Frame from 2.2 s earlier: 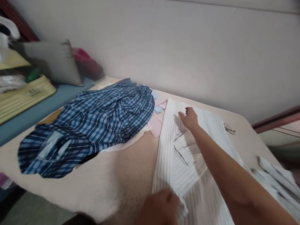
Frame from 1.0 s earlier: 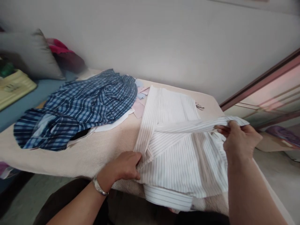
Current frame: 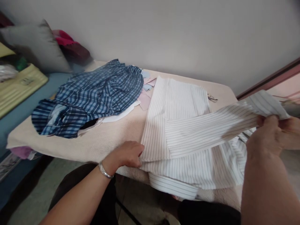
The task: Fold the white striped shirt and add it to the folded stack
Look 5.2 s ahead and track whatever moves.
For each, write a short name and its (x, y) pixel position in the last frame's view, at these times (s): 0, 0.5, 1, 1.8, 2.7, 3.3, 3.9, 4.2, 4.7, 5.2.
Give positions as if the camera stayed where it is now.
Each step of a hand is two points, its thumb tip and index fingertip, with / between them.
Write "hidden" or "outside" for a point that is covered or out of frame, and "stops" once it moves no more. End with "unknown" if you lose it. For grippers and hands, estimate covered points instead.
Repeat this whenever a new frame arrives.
left hand: (138, 163)/(139, 157) (141, 169)/(139, 159) (156, 160)/(159, 141) (156, 158)/(160, 145) (141, 141)/(142, 141) (143, 143)/(142, 140) (143, 145)/(143, 140) (143, 146)/(143, 140) (144, 146)/(144, 139) (144, 165)/(138, 162)

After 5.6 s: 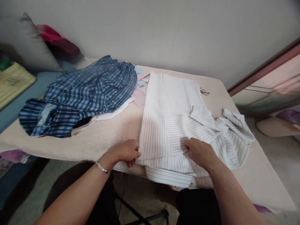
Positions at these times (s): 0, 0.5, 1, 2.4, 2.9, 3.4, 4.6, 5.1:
white striped shirt: (179, 125) (177, 126) (179, 127) (172, 123) (172, 124) (166, 121) (179, 126) (180, 127)
left hand: (138, 157)/(134, 161) (137, 154)/(131, 158) (151, 140)/(147, 125) (167, 172)/(172, 147) (170, 175)/(168, 156) (165, 167)/(166, 153) (146, 135)/(146, 136) (152, 98)/(152, 100)
right hand: (193, 149)/(189, 151) (191, 149)/(187, 151) (190, 151)/(188, 151) (163, 78)/(164, 78) (164, 76)/(163, 78) unknown

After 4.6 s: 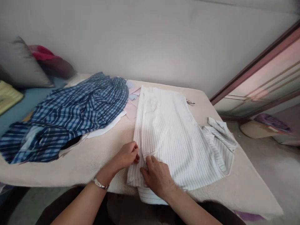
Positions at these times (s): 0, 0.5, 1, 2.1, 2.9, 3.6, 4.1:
white striped shirt: (170, 139) (171, 139) (172, 137) (173, 135) stops
left hand: (139, 150)/(139, 152) (144, 112)/(144, 114) (144, 105)/(143, 104) unknown
right hand: (145, 168)/(147, 164) (146, 173)/(142, 166) (144, 175)/(140, 170) (138, 175)/(136, 165) (154, 157)/(147, 155) (143, 177)/(141, 178) (141, 177)/(142, 178)

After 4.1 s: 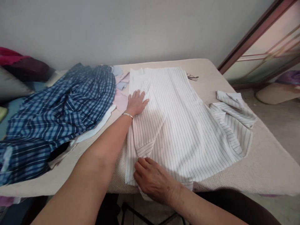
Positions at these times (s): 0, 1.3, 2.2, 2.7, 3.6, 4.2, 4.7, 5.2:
right hand: (139, 177)/(140, 178) (139, 180)/(140, 175) (136, 174)/(138, 173) (136, 175)/(138, 173) (136, 175)/(139, 174) (133, 165)/(137, 169) (132, 168)/(137, 170) (130, 171)/(136, 172)

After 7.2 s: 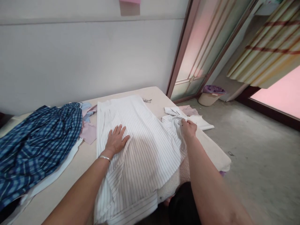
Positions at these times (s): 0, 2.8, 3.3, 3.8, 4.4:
white striped shirt: (137, 149) hidden (127, 143) (123, 152) (122, 155)

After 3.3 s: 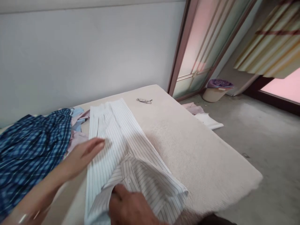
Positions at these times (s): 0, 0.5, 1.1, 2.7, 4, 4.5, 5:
white striped shirt: (123, 159) (116, 178) (117, 179) (111, 187) (113, 177) (113, 178) (117, 171)
left hand: (103, 145)/(105, 140) (103, 215)/(104, 189) (77, 205)/(80, 186) (5, 224)/(10, 214) (32, 215)/(33, 209) (25, 209)/(23, 207) (22, 207)/outside
right hand: (115, 213)/(109, 205) (105, 223)/outside (177, 220)/(172, 183) (170, 200)/(167, 180) (175, 206)/(172, 198) (174, 212)/(175, 207) (177, 215)/(172, 206)

